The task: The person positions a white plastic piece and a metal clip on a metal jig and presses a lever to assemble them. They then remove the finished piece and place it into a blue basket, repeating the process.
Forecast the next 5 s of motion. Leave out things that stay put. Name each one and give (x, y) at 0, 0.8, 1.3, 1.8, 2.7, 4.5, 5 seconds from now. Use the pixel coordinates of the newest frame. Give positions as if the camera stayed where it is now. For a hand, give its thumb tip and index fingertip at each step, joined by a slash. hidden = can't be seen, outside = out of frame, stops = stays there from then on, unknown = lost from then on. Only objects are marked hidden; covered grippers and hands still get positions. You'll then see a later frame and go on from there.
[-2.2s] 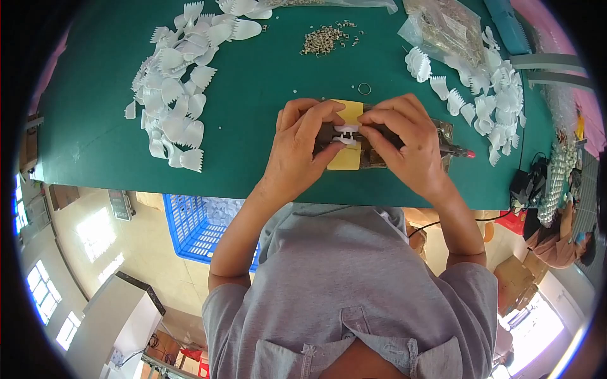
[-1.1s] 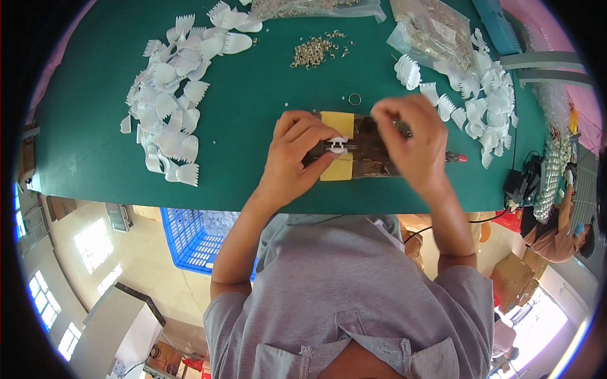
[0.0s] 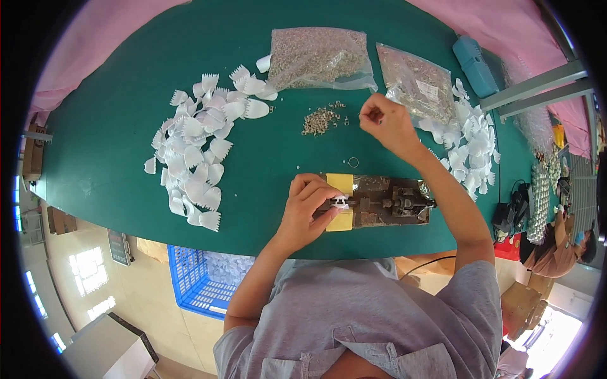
right hand: (362, 120)/(363, 115) (346, 202)/(345, 199) (349, 199)/(349, 197) (338, 201)/(341, 186) (338, 200)/(338, 190) (356, 201)/(356, 196) (429, 183)/(432, 173)

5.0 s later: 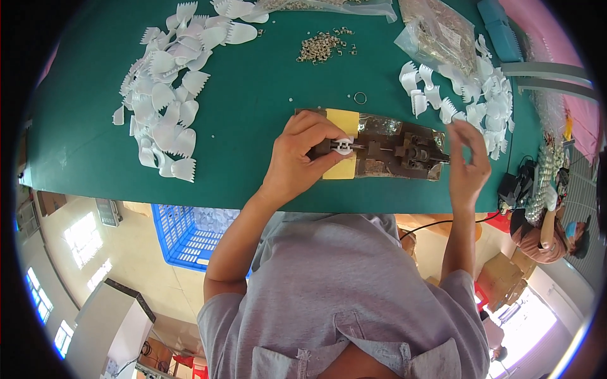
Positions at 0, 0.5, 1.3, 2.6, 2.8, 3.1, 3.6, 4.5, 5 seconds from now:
white plastic claw clip: (343, 146) (341, 144) (208, 219) hidden hidden hidden hidden hidden hidden
red-handled jig lever: (445, 158) (482, 168) (463, 160) stops
white toothed clip half: hidden hidden hidden (334, 193) (345, 183) (344, 171) (343, 152) stops
white toothed clip half: hidden hidden hidden (378, 107) (361, 119) (336, 137) (341, 139) stops
left hand: (341, 153)/(340, 139) (343, 149)/(342, 137) (197, 187)/(186, 169) (324, 194)/(320, 180) (341, 199)/(346, 183) (335, 173)/(347, 160) (328, 157)/(340, 127) (332, 154)/(332, 138) (338, 154)/(335, 137)
right hand: (447, 138)/(451, 127) (511, 158)/(494, 160) (483, 143)/(474, 144) (393, 109)/(381, 89) (352, 129)/(341, 119) (351, 143)/(341, 129) (362, 163)/(362, 148) (382, 68)/(383, 63) (371, 52)/(374, 51)

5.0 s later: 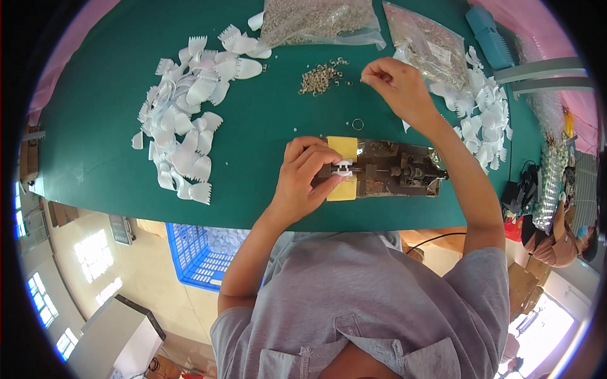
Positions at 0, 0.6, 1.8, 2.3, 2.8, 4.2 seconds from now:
small metal spring: (361, 81) (340, 165) hidden hidden (342, 169) (319, 124)
left hand: (340, 178)/(336, 162) (338, 177)/(335, 162) (343, 175)/(335, 161) (345, 175)/(339, 163) (343, 173)/(336, 163) (340, 174)/(328, 130)
right hand: (364, 80)/(367, 78) (351, 166)/(355, 165) (342, 172)/(351, 162) (342, 173)/(349, 159) (365, 157)/(370, 154) (351, 160)/(351, 158)

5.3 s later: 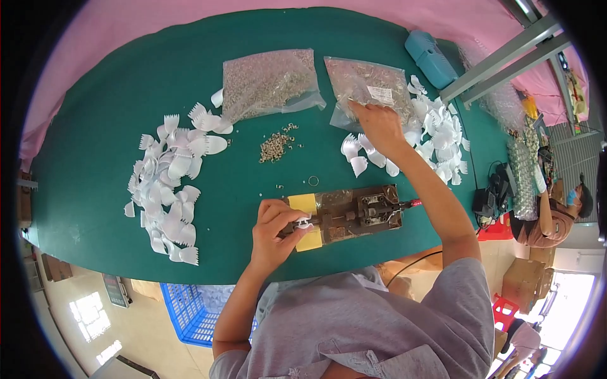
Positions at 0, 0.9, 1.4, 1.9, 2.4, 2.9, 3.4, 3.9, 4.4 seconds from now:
white toothed clip half: (303, 220) (305, 216) (306, 216) (307, 214) (308, 215) (307, 215) (308, 215) (305, 207) (305, 215)
right hand: (361, 115)/(354, 107) (333, 154)/(331, 151) (335, 169)/(330, 171) (328, 208)/(325, 204) (321, 217)/(320, 213) (340, 215)/(334, 206) (326, 209)/(324, 201) (311, 210)/(311, 205) (313, 214)/(310, 208)

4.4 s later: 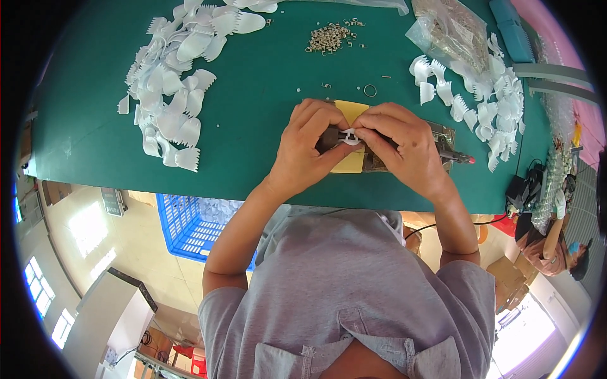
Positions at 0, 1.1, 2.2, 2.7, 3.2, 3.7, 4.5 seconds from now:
red-handled jig lever: (466, 159) (466, 159) (466, 159) (466, 159) (463, 157) (471, 161) (489, 166)
white toothed clip half: (351, 141) (355, 141) (351, 143) (347, 139) (348, 139) (341, 137) (214, 202)
white toothed clip half: (349, 132) (355, 132) (349, 133) (344, 129) (349, 130) (342, 130) (214, 197)
small metal spring: (326, 85) (333, 78) (348, 136) (349, 133) (351, 137) hidden hidden
left hand: (350, 143)/(342, 128) (353, 146)/(342, 130) (346, 145)/(343, 129) (349, 144)/(342, 127) (350, 144)/(346, 130) (353, 145)/(342, 131) (185, 163)/(168, 157)
right hand: (361, 133)/(360, 125) (343, 82)/(342, 79) (357, 139)/(360, 135) (357, 135)/(360, 131) (476, 151)/(473, 143) (489, 153)/(471, 144) (484, 139)/(471, 136)

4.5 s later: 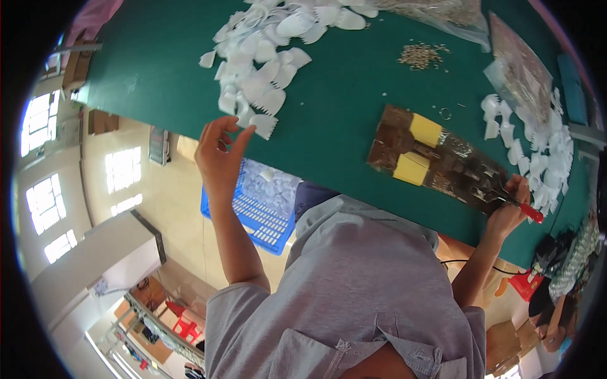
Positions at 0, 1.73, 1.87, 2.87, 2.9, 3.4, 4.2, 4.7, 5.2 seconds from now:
white toothed clip half: (263, 125) hidden hidden hidden hidden (412, 152) stops
left hand: (248, 132)/(233, 123) (326, 88)/(313, 60) (230, 104)/(235, 85) (393, 164)/(415, 156) (394, 164)/(414, 155) (394, 152)/(410, 114) (399, 151)/(414, 114) stops
right hand: (525, 181)/(514, 177) (501, 137)/(509, 126) (522, 167)/(527, 157) (422, 141)/(423, 129) (421, 140)/(422, 127) (417, 147)/(422, 137) (416, 158)/(421, 158) (420, 137)/(422, 136) (420, 149)/(424, 145)

